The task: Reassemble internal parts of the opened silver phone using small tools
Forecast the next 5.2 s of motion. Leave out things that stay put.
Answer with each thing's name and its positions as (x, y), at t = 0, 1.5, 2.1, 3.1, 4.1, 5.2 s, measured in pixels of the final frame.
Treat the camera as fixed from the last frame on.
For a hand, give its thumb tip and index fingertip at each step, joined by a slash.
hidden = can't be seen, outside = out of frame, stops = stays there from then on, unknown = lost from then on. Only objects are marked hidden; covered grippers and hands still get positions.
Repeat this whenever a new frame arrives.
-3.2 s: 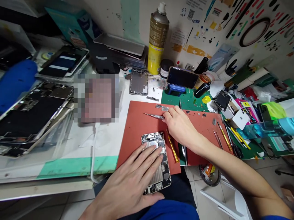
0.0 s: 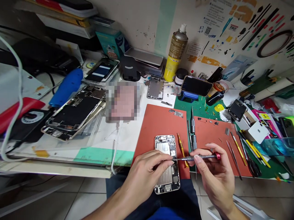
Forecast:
silver screwdriver with red cap: (198, 158) (197, 158) (196, 156) (204, 157) (193, 158) (181, 157)
left hand: (170, 161)/(173, 163) (171, 161)/(173, 165) (168, 160)/(173, 161) (164, 168)/(172, 168) (166, 172)/(171, 172) (166, 172)/(172, 170)
right hand: (198, 157)/(205, 149) (198, 156)/(205, 146) (198, 152)/(205, 145) (199, 160)/(211, 148) (191, 159)/(193, 152) (184, 159)/(178, 158)

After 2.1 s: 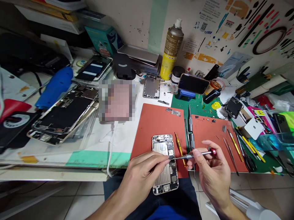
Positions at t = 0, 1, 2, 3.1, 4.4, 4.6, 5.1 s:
silver screwdriver with red cap: (194, 155) (202, 156) (190, 158) (178, 157) (182, 158) (183, 159) (199, 168)
left hand: (166, 160)/(171, 161) (162, 169)/(170, 168) (164, 173)/(169, 172) (164, 172)/(170, 170) (165, 172)/(168, 173) (165, 171)/(168, 174) (161, 166)/(168, 167)
right hand: (196, 151)/(202, 143) (197, 159)/(209, 147) (189, 158)/(191, 152) (182, 159)/(176, 159) (181, 157)/(176, 160) (180, 156)/(177, 161) (198, 165)/(207, 162)

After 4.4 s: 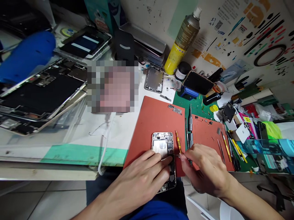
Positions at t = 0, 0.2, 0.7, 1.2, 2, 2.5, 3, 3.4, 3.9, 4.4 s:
silver screwdriver with red cap: (187, 158) (189, 160) (204, 170) (200, 170) (197, 173) (197, 174) (197, 173) (197, 172) (197, 178) (189, 188)
left hand: (166, 172)/(168, 172) (166, 171)/(168, 174) (163, 166)/(171, 167) (163, 166)/(171, 167) (165, 165)/(171, 166) (165, 165)/(171, 166) (165, 164)/(171, 164) (165, 164)/(171, 165) (153, 168)/(164, 157) (147, 177)/(163, 153)
right hand: (186, 157)/(182, 160) (185, 157)/(182, 161) (201, 166)/(214, 165) (195, 169)/(207, 168) (193, 172)/(205, 172) (192, 175)/(204, 174) (193, 172)/(206, 172) (193, 174)/(204, 172) (197, 176)/(202, 170) (195, 179)/(190, 173)

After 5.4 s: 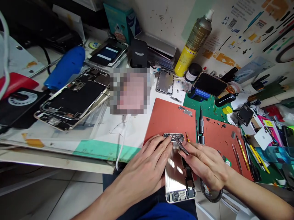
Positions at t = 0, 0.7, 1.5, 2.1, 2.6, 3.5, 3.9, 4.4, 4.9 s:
silver screwdriver with red cap: (185, 151) (180, 151) (174, 149) (173, 153) (172, 152) (171, 150) (172, 151) (171, 148) (170, 148)
left hand: (166, 165)/(172, 145) (165, 165)/(171, 147) (168, 166)/(171, 148) (168, 168)/(170, 149) (166, 166)/(169, 149) (164, 165)/(168, 150) stops
right hand: (192, 166)/(184, 159) (184, 165)/(179, 160) (172, 181)/(168, 167) (169, 180)/(169, 170) (170, 175)/(169, 169) (167, 182)/(169, 170) (169, 179)/(171, 170) (169, 177)/(171, 171) (175, 173)/(171, 167)

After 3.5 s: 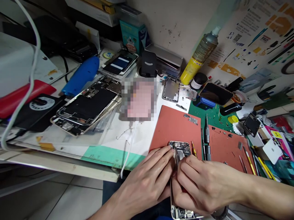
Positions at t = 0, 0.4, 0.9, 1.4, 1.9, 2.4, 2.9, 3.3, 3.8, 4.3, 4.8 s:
left hand: (170, 176)/(174, 160) (172, 178)/(175, 160) (174, 178)/(174, 161) (170, 175)/(173, 160) (172, 177)/(173, 158) (174, 179)/(173, 162) (176, 180)/(173, 163) (175, 178)/(173, 164) (174, 178)/(173, 163) (173, 177)/(173, 163) (173, 176)/(173, 163)
right hand: (174, 195)/(176, 182) (176, 192)/(178, 181) (176, 190)/(177, 183) (183, 186)/(178, 178) (179, 192)/(177, 183) (177, 189)/(179, 183) (180, 186)/(178, 178) (180, 187)/(177, 176) (180, 188)/(179, 176) (183, 180)/(182, 177) (182, 187)/(181, 180)

